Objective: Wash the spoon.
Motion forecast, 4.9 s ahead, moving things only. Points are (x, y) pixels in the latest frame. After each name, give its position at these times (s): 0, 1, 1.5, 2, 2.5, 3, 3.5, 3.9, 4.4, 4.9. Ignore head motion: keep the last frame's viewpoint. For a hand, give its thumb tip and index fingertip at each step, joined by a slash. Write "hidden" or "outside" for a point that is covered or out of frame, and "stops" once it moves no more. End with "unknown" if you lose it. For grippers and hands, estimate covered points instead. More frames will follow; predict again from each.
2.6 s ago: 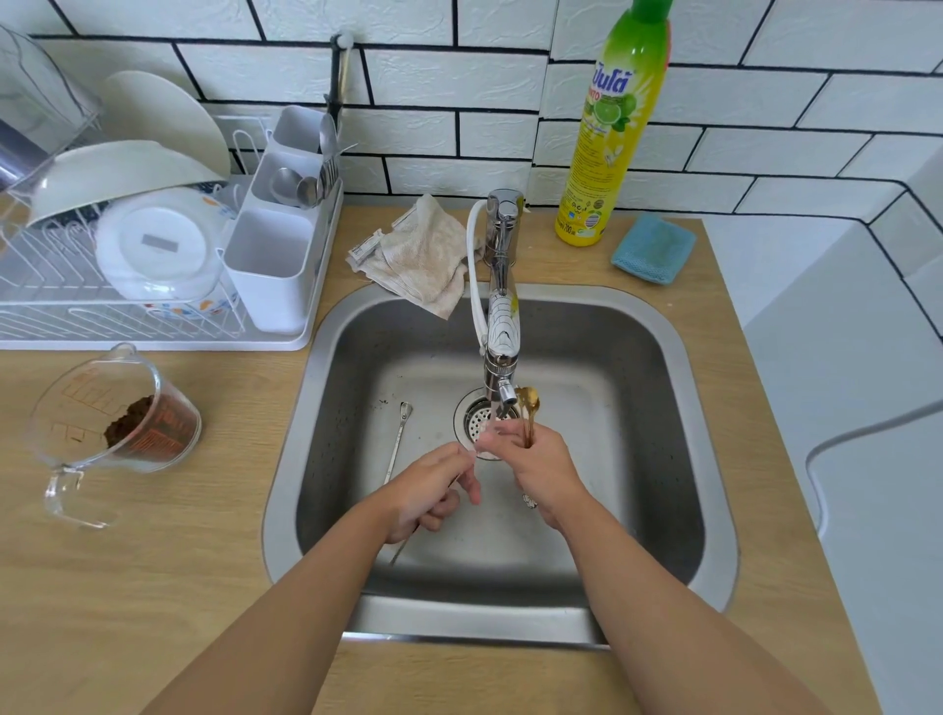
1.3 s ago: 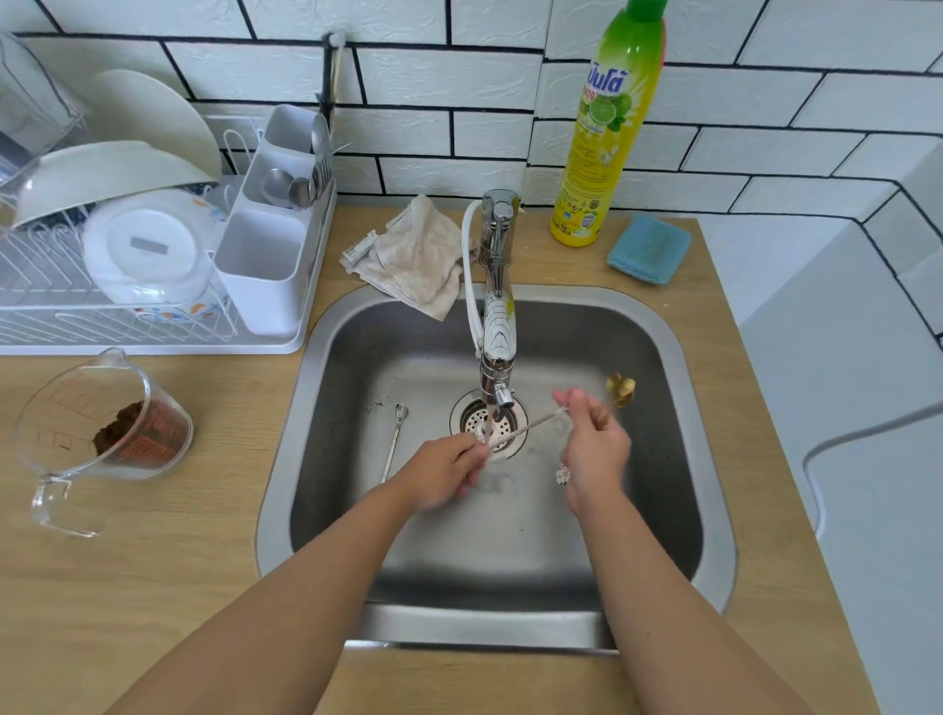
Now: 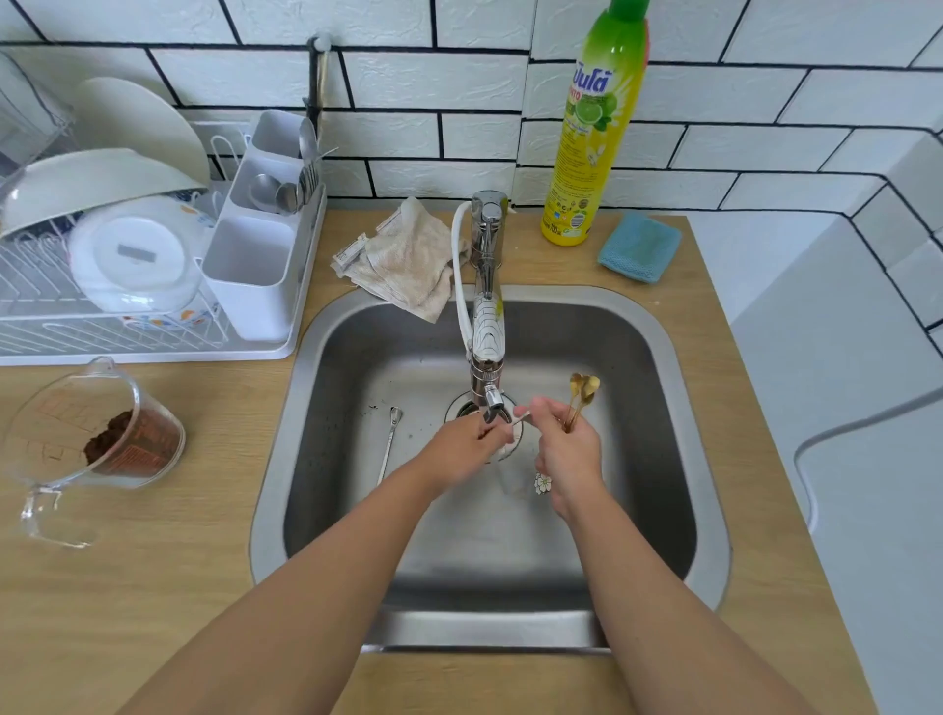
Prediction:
gold spoons with flower-shaped ends: (566, 435) (578, 429) (533, 442) (520, 452) (520, 451) (537, 439) (547, 429) (556, 433) (558, 443) (542, 449)
long thin silver spoon: (498, 429) (497, 431) (462, 449) (445, 476) (443, 485) (461, 472) (529, 423) (548, 415) (561, 417) (537, 428)
long thin silver spoon: (385, 463) (385, 463) (385, 463) (385, 463) (385, 463) (385, 463) (385, 463) (385, 463) (385, 474) (447, 507)
left hand: (509, 427)/(505, 448) (461, 426)/(455, 472) (474, 447)/(471, 455) (459, 466)/(448, 477) (454, 466)/(461, 493) (452, 482)/(462, 494) (510, 458)/(499, 464) (529, 468)/(493, 482) (377, 472)/(381, 465) (450, 497)/(456, 500)
right hand: (535, 402)/(527, 403) (559, 396)/(550, 398) (494, 423)/(494, 417) (476, 440)/(476, 441) (469, 443)/(473, 446) (514, 409)/(496, 425) (540, 394)/(510, 414) (546, 393)/(539, 421) (541, 399)/(551, 438) (513, 409)/(504, 419)

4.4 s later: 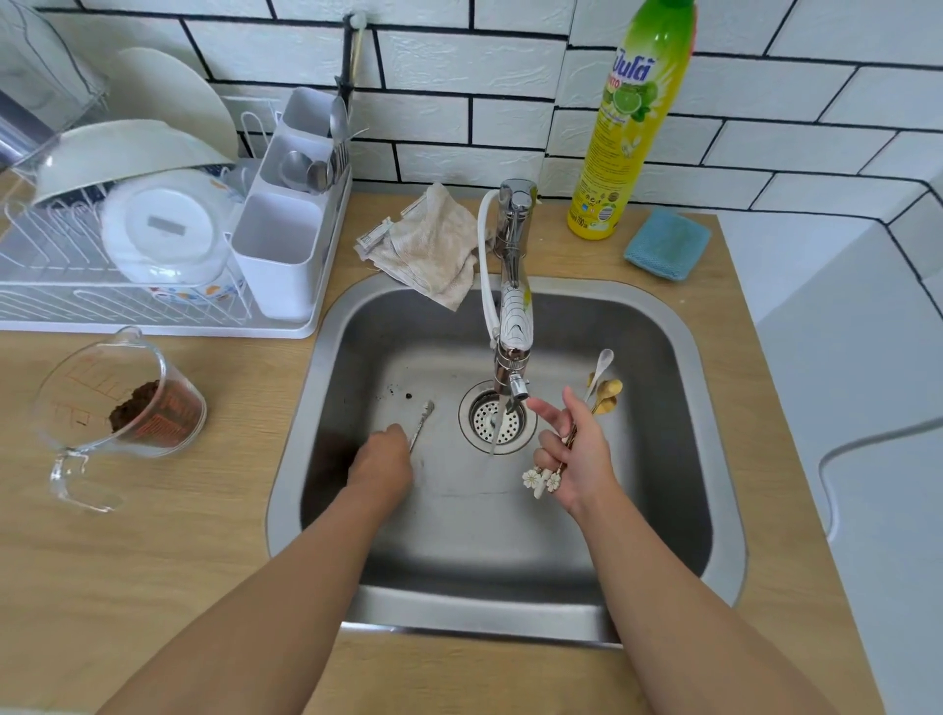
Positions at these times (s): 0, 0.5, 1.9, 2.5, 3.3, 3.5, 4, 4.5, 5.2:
gold spoons with flower-shaped ends: (575, 438) (557, 443) (521, 459) (529, 451) (594, 432) (573, 434) (577, 432) (584, 431) (611, 437)
long thin silver spoon: (579, 413) (553, 422) (519, 450) (526, 445) (593, 418) (572, 419) (576, 417) (588, 416) (613, 423)
long thin silver spoon: (401, 458) (463, 495) (438, 496) (446, 488) (512, 429) (493, 437) (496, 425) (507, 427) (542, 394)
left hand: (391, 457)/(394, 450) (463, 485)/(469, 489) (466, 459)/(464, 481) (473, 458)/(462, 483) (468, 452)/(461, 481) (501, 426)/(490, 458) (485, 419)/(470, 455) (490, 425)/(477, 462) (488, 420)/(469, 413)
right hand: (559, 393)/(568, 433) (530, 402)/(520, 411) (487, 424)/(472, 430) (491, 416)/(485, 439) (564, 392)/(556, 397) (535, 399)/(530, 403) (539, 394)/(530, 397) (552, 393)/(546, 395) (591, 391)/(588, 393)

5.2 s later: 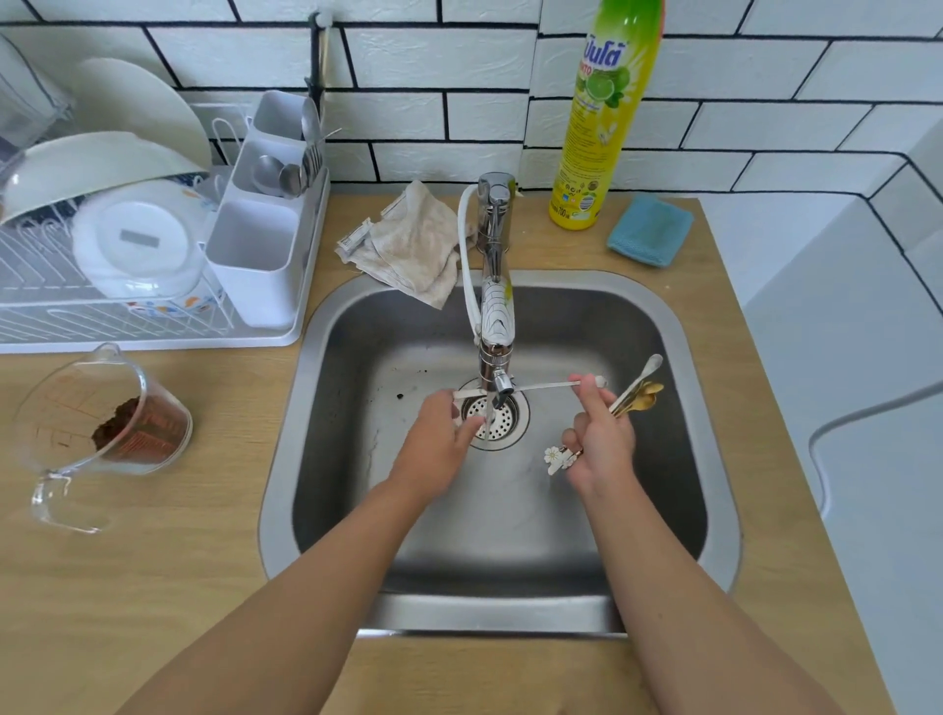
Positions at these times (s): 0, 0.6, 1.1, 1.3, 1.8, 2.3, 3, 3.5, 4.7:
gold spoons with flower-shaped ends: (603, 426) (559, 434) (587, 425) (559, 432) (520, 442) (523, 445) (541, 431) (595, 422) (487, 462)
long thin silver spoon: (604, 413) (560, 419) (588, 409) (559, 414) (514, 431) (519, 432) (533, 417) (596, 406) (477, 460)
long thin silver spoon: (529, 388) (491, 431) (510, 422) (487, 430) (445, 470) (439, 483) (464, 456) (507, 430) (468, 468)
left hand: (479, 416)/(460, 410) (476, 442)/(486, 456) (467, 447)/(468, 473) (482, 427)/(484, 452) (455, 455)/(449, 482) (458, 459)/(451, 475) (480, 445)/(482, 471) (464, 449)/(471, 465) (485, 471)/(496, 444)
right hand: (580, 381)/(578, 384) (522, 398)/(524, 399) (548, 387)/(561, 388) (517, 399)/(523, 400) (469, 427)/(479, 425) (477, 427)/(478, 427) (504, 406)/(499, 415) (572, 385)/(564, 390) (475, 415)/(461, 432)

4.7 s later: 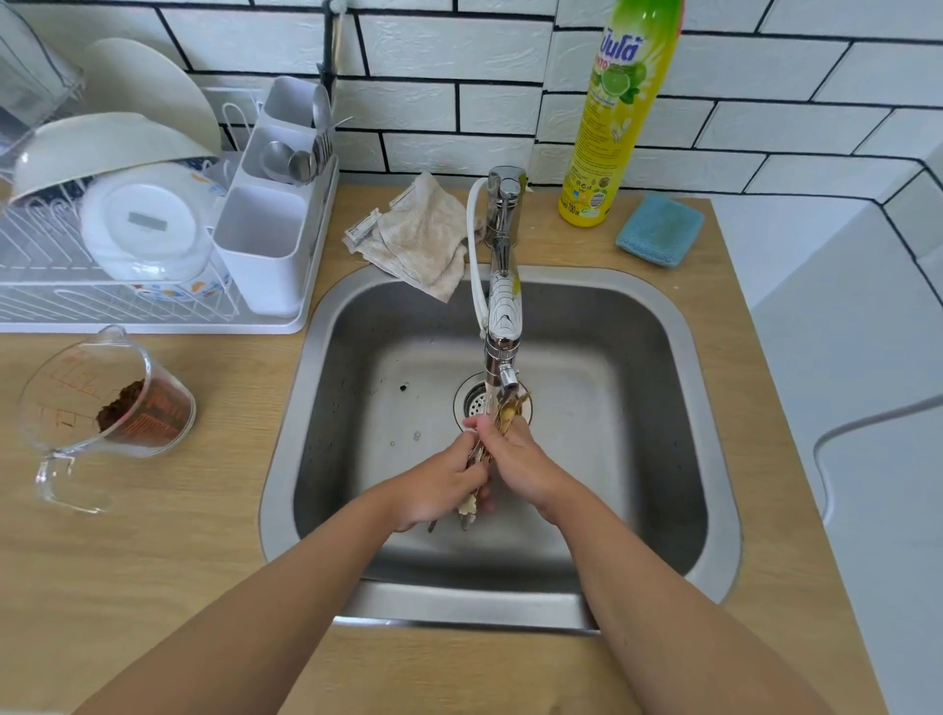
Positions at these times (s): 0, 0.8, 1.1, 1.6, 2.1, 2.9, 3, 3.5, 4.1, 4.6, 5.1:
gold spoons with flower-shaped ends: (489, 457) (449, 461) (441, 461) (450, 464) (464, 467) (471, 455) (473, 458) (467, 467) (470, 466) (473, 470) (464, 454)
long thin silver spoon: (479, 454) (444, 458) (441, 452) (446, 460) (446, 455) (447, 455) (448, 456) (449, 464) (456, 474) (456, 473) (449, 468)
long thin silver spoon: (470, 461) (440, 462) (438, 458) (441, 463) (442, 461) (443, 460) (443, 461) (445, 467) (451, 475) (451, 477) (444, 472)
left hand: (487, 465)/(498, 439) (460, 437)/(461, 466) (459, 441)/(457, 469) (468, 441)/(471, 461) (468, 440)/(482, 449) (470, 434)/(478, 452) (469, 434)/(481, 452) (469, 443)/(482, 459) (471, 443)/(485, 469) (477, 447)/(489, 474) (474, 426)/(468, 470)
right hand: (478, 409)/(464, 426) (496, 420)/(489, 417) (495, 410)/(501, 415) (490, 413)/(488, 415) (491, 419)/(481, 414) (479, 422)/(479, 412) (479, 420)/(484, 419) (489, 413)/(492, 391) (498, 406)/(496, 411) (496, 407)/(485, 411) (477, 417)/(466, 413)

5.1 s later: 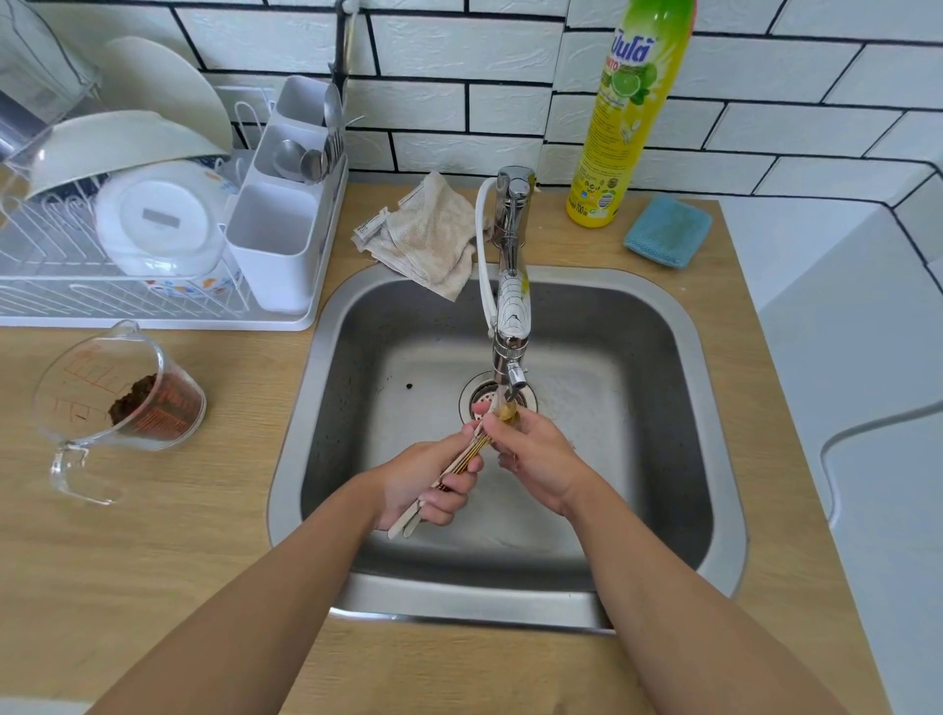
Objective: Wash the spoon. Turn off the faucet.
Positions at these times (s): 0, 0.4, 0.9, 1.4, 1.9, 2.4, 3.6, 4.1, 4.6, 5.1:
gold spoons with flower-shaped ends: (470, 453) (505, 428) (550, 404) (502, 434) (473, 455) (466, 458) (448, 439) (477, 464) (412, 410) (409, 434)
long thin silver spoon: (455, 466) (489, 437) (542, 402) (487, 438) (458, 465) (456, 461) (440, 452) (462, 472) (401, 426) (401, 442)
long thin silver spoon: (449, 470) (485, 440) (539, 405) (483, 442) (454, 468) (451, 466) (436, 460) (456, 478) (398, 431) (398, 445)
left hand: (480, 425)/(474, 468) (494, 431)/(491, 466) (548, 421)/(530, 410) (496, 426)/(491, 460) (472, 462)/(477, 482) (472, 454)/(479, 473) (458, 436)/(452, 467) (482, 458)/(481, 487) (414, 408)/(417, 439) (418, 477)/(401, 458)
right hand: (483, 416)/(472, 412) (511, 401)/(502, 402) (566, 383)/(557, 383) (513, 405)/(518, 386) (490, 417)/(481, 416) (495, 406)/(482, 415) (498, 407)/(504, 432) (506, 412)/(492, 416) (567, 410)/(582, 430) (535, 442)/(550, 409)

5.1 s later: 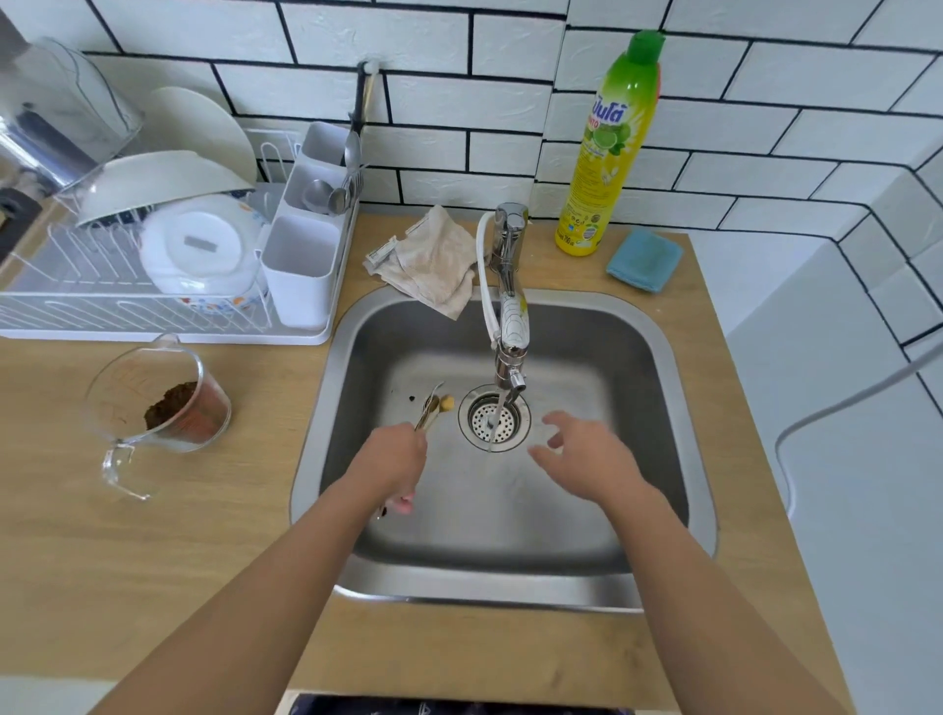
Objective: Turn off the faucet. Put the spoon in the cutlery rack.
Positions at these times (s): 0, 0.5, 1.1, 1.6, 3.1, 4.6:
gold spoons with flower-shaped ends: (415, 439) (402, 425) (404, 425) (397, 366) (390, 460) (561, 434)
long thin silver spoon: (408, 447) (393, 437) (395, 440) (387, 379) (384, 459) (541, 432)
long thin silver spoon: (405, 450) (389, 442) (392, 446) (383, 386) (381, 459) (541, 440)
left hand: (424, 478)/(408, 462) (402, 440)/(390, 448) (399, 434)/(389, 452) (392, 377)/(392, 414) (386, 457)/(380, 460) (525, 427)/(518, 472)
right hand: (530, 445)/(542, 417) (541, 294)/(531, 227) (536, 293)/(536, 269) (598, 373)/(611, 385) (544, 461)/(554, 433) (550, 408)/(536, 418)

